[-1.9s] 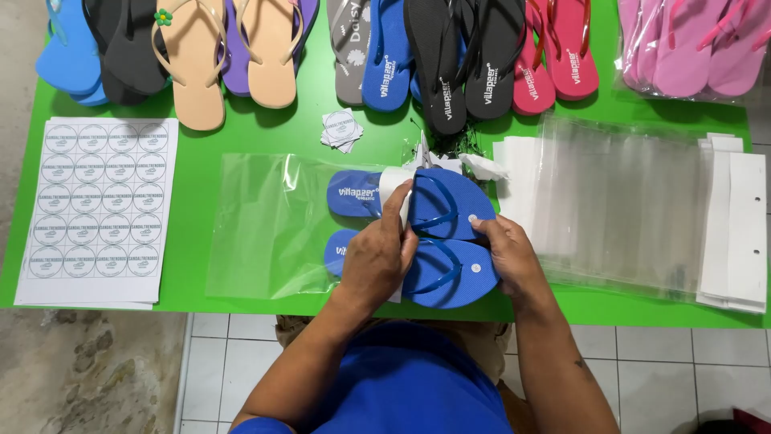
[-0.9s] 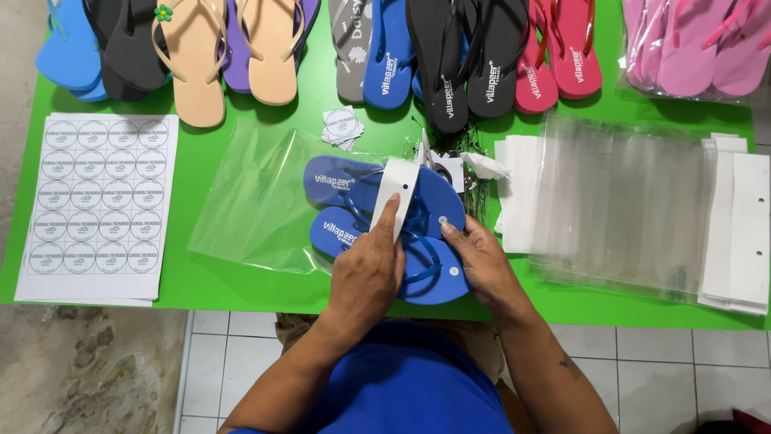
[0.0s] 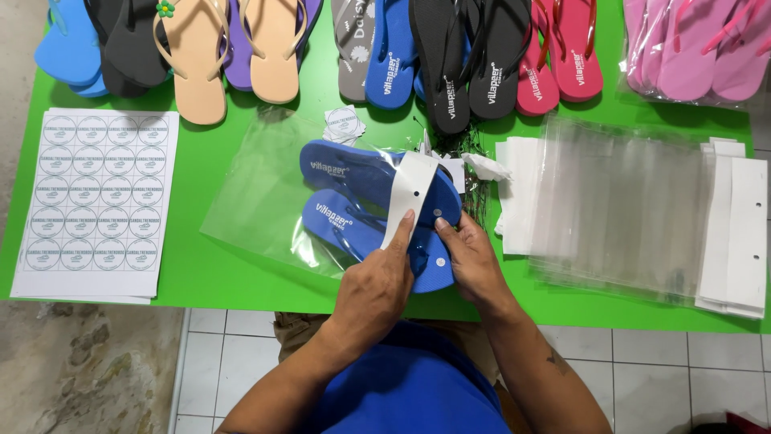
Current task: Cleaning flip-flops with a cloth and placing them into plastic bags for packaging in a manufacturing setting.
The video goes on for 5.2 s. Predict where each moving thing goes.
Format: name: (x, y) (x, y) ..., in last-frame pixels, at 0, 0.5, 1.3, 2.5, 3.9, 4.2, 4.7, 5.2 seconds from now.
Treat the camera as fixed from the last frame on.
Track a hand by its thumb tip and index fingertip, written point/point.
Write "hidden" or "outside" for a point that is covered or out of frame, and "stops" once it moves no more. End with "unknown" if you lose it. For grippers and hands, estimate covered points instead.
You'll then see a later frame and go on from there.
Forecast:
pair of blue flip-flops: (379, 213) (338, 230) (331, 248) (326, 214) (316, 221) (322, 215) (327, 210) (319, 206)
clear plastic bag with white header: (319, 203) (320, 236) (316, 246) (328, 208) (335, 221) (344, 216) (347, 213) (337, 210)
left hand: (403, 256)/(414, 211) (419, 270)/(443, 223) (325, 176)/(325, 177) (423, 285)/(385, 259) (225, 200)/(219, 199) (252, 197)/(244, 211) (249, 204)/(235, 214) (247, 198)/(225, 203)
right hand: (439, 224)/(433, 216) (401, 228)/(390, 239) (394, 227)/(390, 202) (386, 206)/(399, 188) (382, 186)/(386, 185) (379, 185)/(387, 193) (387, 194)/(404, 198) (378, 244)/(388, 226)

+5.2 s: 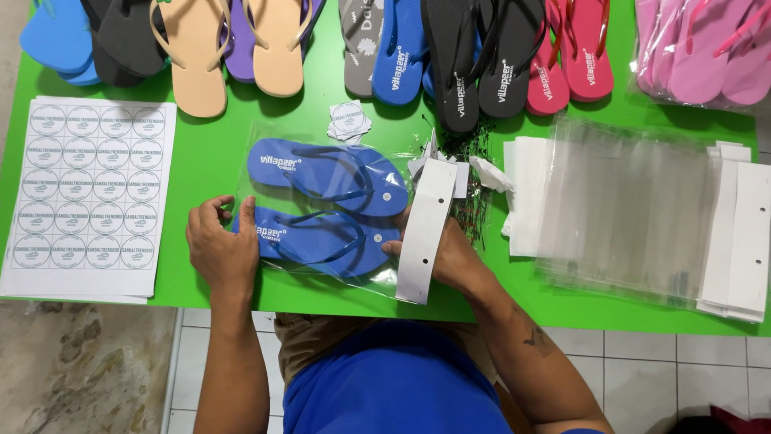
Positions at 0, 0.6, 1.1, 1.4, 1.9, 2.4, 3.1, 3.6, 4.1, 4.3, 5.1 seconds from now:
clear plastic bag with white header: (342, 211) (340, 217) (335, 216) (329, 220) (342, 205) (346, 201) (371, 195) stops
small square paper logo label: (347, 118) (347, 118) (347, 118) (347, 118) (347, 118) (347, 118) (347, 118) (347, 118) (350, 117) (346, 113) (334, 98)
left hand: (251, 197)/(228, 202) (229, 213)/(220, 206) (236, 244)/(217, 226) (237, 228)/(224, 203) (288, 201)/(275, 166) (293, 203)/(276, 166) (277, 201)/(252, 167) (329, 131)/(314, 116) (350, 137)/(333, 109) (345, 134)/(331, 110) (357, 113)/(338, 118)
right hand: (387, 248)/(396, 229) (386, 244)/(399, 222) (385, 269)/(394, 226) (386, 262)/(392, 222) (382, 252)/(384, 202) (450, 229)/(429, 214) (424, 267)/(432, 269) (463, 285)/(461, 283) (457, 286)/(457, 286) stops

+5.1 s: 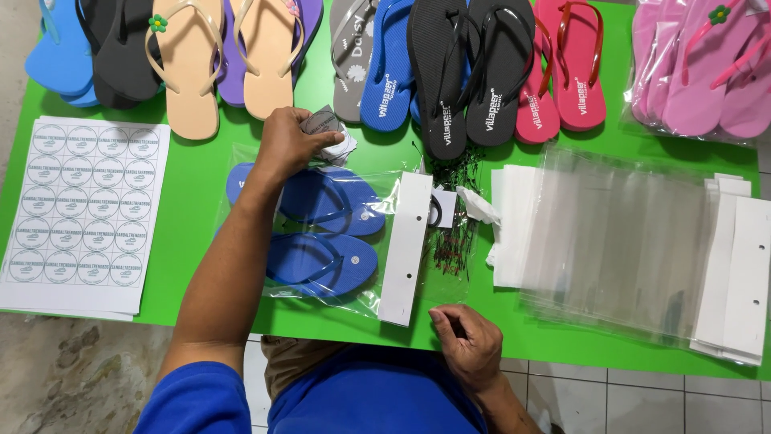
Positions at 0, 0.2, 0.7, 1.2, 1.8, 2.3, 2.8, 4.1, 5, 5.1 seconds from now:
pair of blue flip-flops: (305, 229) (305, 229) (305, 229) (305, 229) (300, 244) (314, 239) stops
clear plastic bag with white header: (322, 235) (322, 235) (322, 235) (322, 235) (314, 262) (337, 256) (331, 248) (312, 249) (324, 253) (321, 256)
small square paper logo label: (320, 122) (329, 133) (408, 245) (431, 248) (469, 240) (479, 240) (451, 249) (374, 238) stops
left hand: (343, 137)/(324, 142) (355, 148)/(346, 146) (417, 269)/(406, 258) (417, 260)/(408, 261) (399, 305)/(426, 257) (433, 262)/(449, 208) (297, 244)/(262, 211) (288, 240)/(255, 201) (290, 222)/(266, 182) (311, 212)/(274, 163)
right hand: (433, 316)/(435, 316) (434, 317)/(435, 317) (450, 275)/(450, 258) (450, 244)/(447, 243) (486, 246)/(482, 257) (498, 249)/(493, 256) (461, 250)/(459, 257) (442, 220)/(432, 238) (419, 243)/(431, 226) (420, 244)/(428, 226)

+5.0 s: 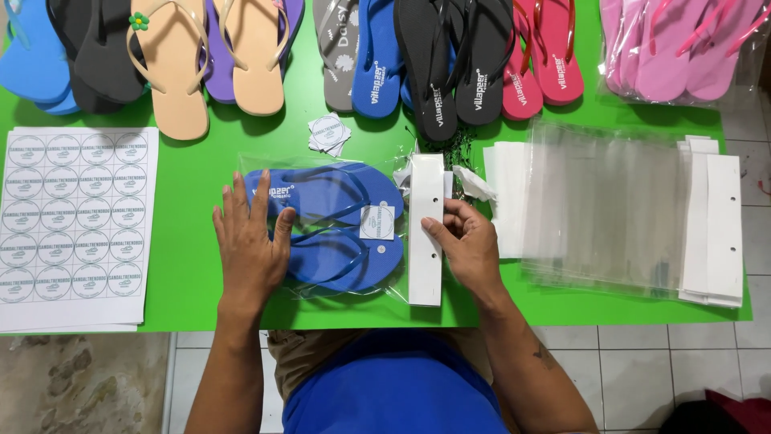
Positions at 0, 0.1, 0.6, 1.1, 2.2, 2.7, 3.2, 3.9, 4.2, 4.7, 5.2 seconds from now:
pair of blue flip-flops: (323, 227) (323, 227) (339, 241) (374, 227) (380, 242) (379, 256) stops
clear plastic bag with white header: (341, 228) (342, 228) (355, 238) (380, 210) (382, 225) (381, 240) stops
small square paper logo label: (377, 222) (377, 222) (390, 230) (385, 172) (381, 194) (379, 199) stops
red flip-flop: (554, 46) (554, 46) (554, 46) (554, 46) (554, 46) (554, 46) (555, 36) (395, 13) (310, 21) stops
red flip-flop: (519, 64) (519, 64) (519, 64) (519, 64) (519, 64) (519, 64) (519, 64) (519, 64) (519, 64) (515, 52) (553, 1)
left hand: (293, 211)/(265, 174) (314, 198)/(273, 153) (419, 183)/(419, 177) (354, 119)/(345, 129) (343, 132)/(343, 149) (342, 145)/(336, 159) stops
right hand: (421, 221)/(431, 205) (423, 222)/(428, 205) (437, 220)/(439, 202) (458, 164)/(454, 168) (455, 149)/(450, 165) (505, 127)/(511, 125) (543, 90)/(579, 92) (411, 66)/(414, 65) (359, 56)/(363, 40) (502, 98)/(544, 82) (558, 39)/(575, 49)

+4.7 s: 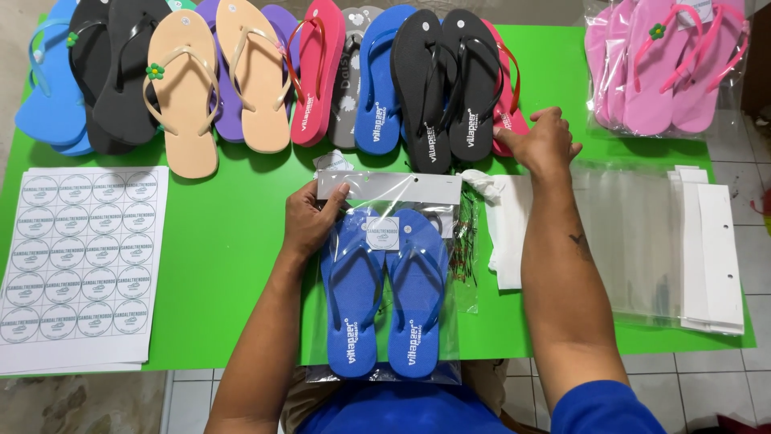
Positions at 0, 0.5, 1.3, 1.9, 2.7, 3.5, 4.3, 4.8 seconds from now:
pair of blue flip-flops: (384, 291) (384, 292) (383, 292) (384, 294) (379, 290) (379, 282) (380, 273) (383, 262)
clear plastic bag with white header: (385, 275) (385, 276) (384, 275) (385, 277) (381, 272) (379, 262) (381, 253) (382, 245)
small square paper logo label: (382, 233) (382, 234) (381, 234) (383, 234) (379, 232) (375, 226) (376, 217) (374, 209)
red flip-flop: (507, 94) (541, 55) (305, 86) stops
black flip-flop: (472, 84) (472, 84) (472, 81) (479, 60) (275, 94) stops
left hand: (347, 186)/(342, 198) (349, 187)/(343, 200) (349, 187)/(342, 199) (346, 187)/(340, 200) (336, 182)/(338, 189) (329, 174)/(333, 190) (322, 175)/(330, 193) (314, 180)/(324, 195)
right hand: (497, 135)/(536, 120) (547, 84)/(563, 93) (464, 103)/(496, 93) (460, 100)/(499, 91) (428, 121)/(446, 113) (444, 153)/(433, 176) (440, 168)/(442, 183) (455, 172)/(420, 190)

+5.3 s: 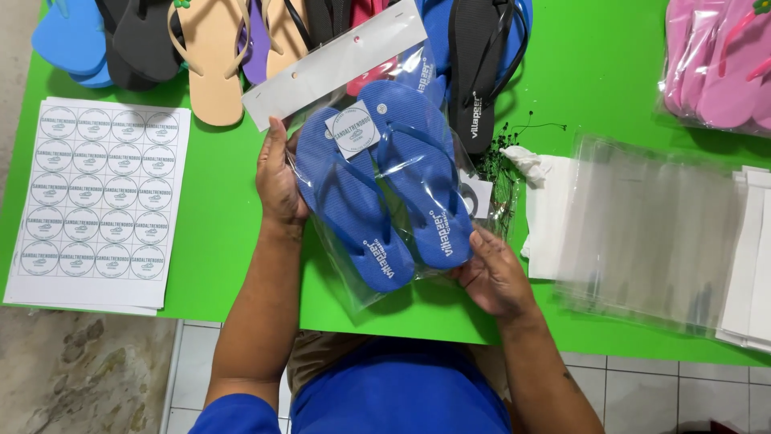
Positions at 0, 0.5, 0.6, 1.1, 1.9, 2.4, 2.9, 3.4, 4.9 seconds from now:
pair of blue flip-flops: (385, 184) (389, 187) (396, 185) (455, 186) (611, 26) (618, 25) (618, 23) (611, 28) (611, 28)
clear plastic bag with white header: (376, 163) (379, 163) (385, 163) (442, 157) (611, 10) (621, 6) (621, 9) (613, 16) (613, 16)
small square paper logo label: (353, 130) (356, 129) (363, 128) (434, 118) outside outside outside outside outside
black flip-flop: (478, 66) (478, 66) (478, 66) (478, 66) (478, 66) (478, 66) (478, 66) (498, 50) (263, 51)
left hand: (274, 119)/(295, 121) (279, 122)/(299, 123) (284, 121)/(306, 123) (300, 126)/(352, 103) (422, 187)/(411, 144) (431, 176)/(419, 152) (442, 183)/(406, 199) (442, 180)/(409, 197) (283, 109)/(238, 101)
right hand: (469, 234)/(450, 220) (412, 261)/(421, 239) (421, 259)/(429, 244) (475, 252)/(483, 224) (620, 50)/(608, 67) (618, 92)/(664, 65) (569, 79)/(602, 58) (473, 101)/(525, 92) (409, 190)/(417, 178)

